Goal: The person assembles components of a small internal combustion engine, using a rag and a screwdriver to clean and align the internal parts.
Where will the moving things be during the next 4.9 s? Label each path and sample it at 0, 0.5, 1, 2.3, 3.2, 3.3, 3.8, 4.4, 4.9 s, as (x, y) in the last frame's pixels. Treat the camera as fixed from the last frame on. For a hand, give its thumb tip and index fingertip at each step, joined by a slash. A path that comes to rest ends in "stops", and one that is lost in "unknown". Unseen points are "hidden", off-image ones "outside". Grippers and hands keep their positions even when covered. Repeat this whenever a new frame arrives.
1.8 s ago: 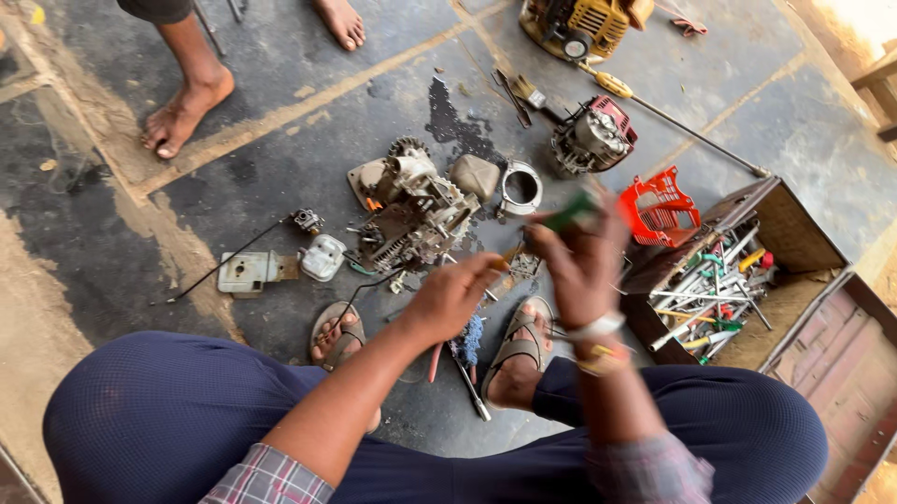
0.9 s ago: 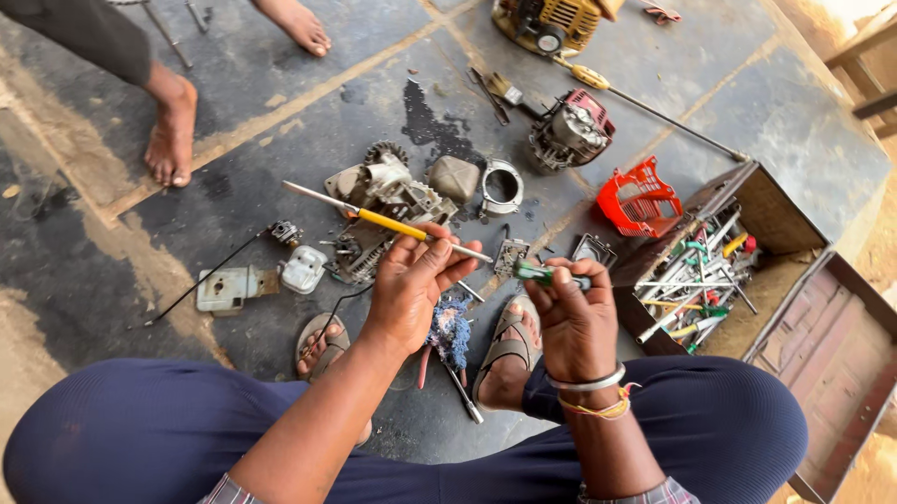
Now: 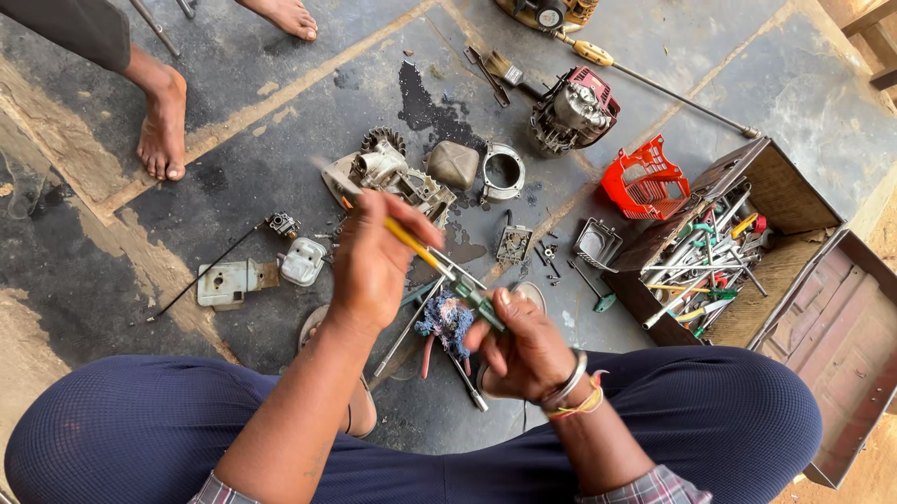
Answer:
yellow screwdriver with green handle: (423, 253) (488, 251) (463, 278) (448, 287) (431, 224) (421, 217) stops
grey metal engine block: (402, 196) (402, 196) (406, 195) (401, 193) (386, 188) stops
left hand: (368, 199)/(406, 214) (409, 207)/(404, 191) (412, 241)/(356, 165) (414, 231)/(376, 186) (436, 216)/(354, 182) (441, 210)/(355, 180) (453, 204)/(362, 177) (448, 217)/(368, 177) (452, 214)/(367, 177)
right hand: (507, 292)/(476, 297) (496, 288)/(494, 266) (481, 311)/(479, 289) (452, 319)/(456, 296) (451, 254)/(447, 232) (442, 248)/(438, 230) (439, 255)/(435, 233) stops

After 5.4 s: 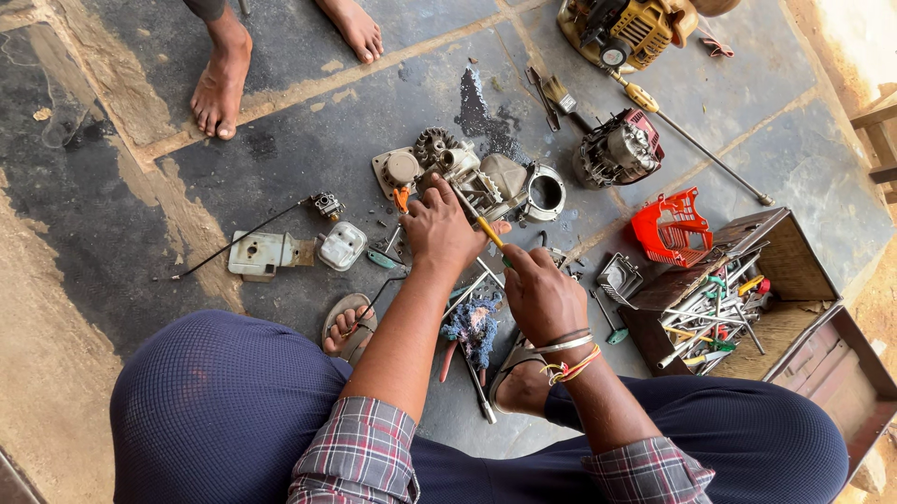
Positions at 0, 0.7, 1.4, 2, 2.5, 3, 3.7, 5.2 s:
yellow screwdriver with green handle: (492, 234) (490, 236) (495, 218) (498, 220) (496, 220) (488, 220) (547, 330) (659, 405)
grey metal engine block: (457, 189) (460, 189) (461, 181) (471, 181) (469, 175) (466, 177) (462, 178) (512, 180)
left hand: (506, 229)/(429, 176) (509, 229)/(432, 175) (480, 241)/(435, 168) (481, 239)/(440, 168) (482, 234)/(439, 168) (479, 233)/(432, 167) (476, 227)/(419, 163) (495, 294)/(422, 144)
right hand: (507, 272)/(504, 250) (502, 275)/(501, 250) (514, 255)/(506, 231) (519, 264)/(508, 232) (508, 262)/(502, 233) (500, 255)/(500, 228) (535, 322)/(545, 331) (640, 214)/(565, 201)

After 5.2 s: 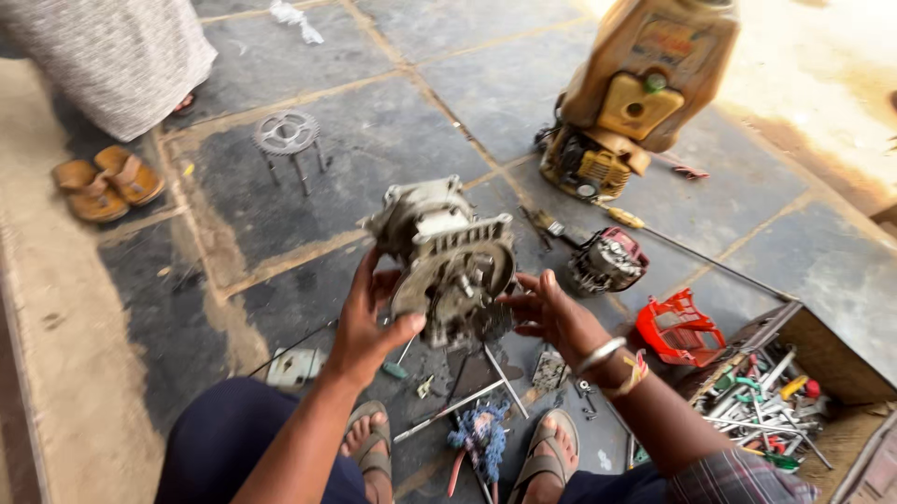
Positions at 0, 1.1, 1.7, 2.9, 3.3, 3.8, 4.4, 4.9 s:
grey metal engine block: (446, 259) (461, 340) (462, 340) (478, 332) (493, 304) (483, 323) (479, 305) (458, 302)
blue rag: (481, 434) (481, 434) (481, 434) (481, 434) (481, 434) (481, 434) (481, 434) (466, 463)
left hand: (421, 320)/(383, 242) (451, 428)/(407, 321) (457, 419)/(410, 324) (457, 380)/(444, 306) (487, 343)/(449, 258) (482, 316)/(454, 274) (491, 323)/(465, 255) (479, 310)/(468, 260)
right hand: (547, 274)/(510, 278) (501, 355)/(498, 337) (500, 357)/(496, 340) (497, 351)/(489, 345) (514, 325)/(488, 330) (497, 324)/(475, 329) (489, 318)/(460, 314) (468, 447)/(463, 437)

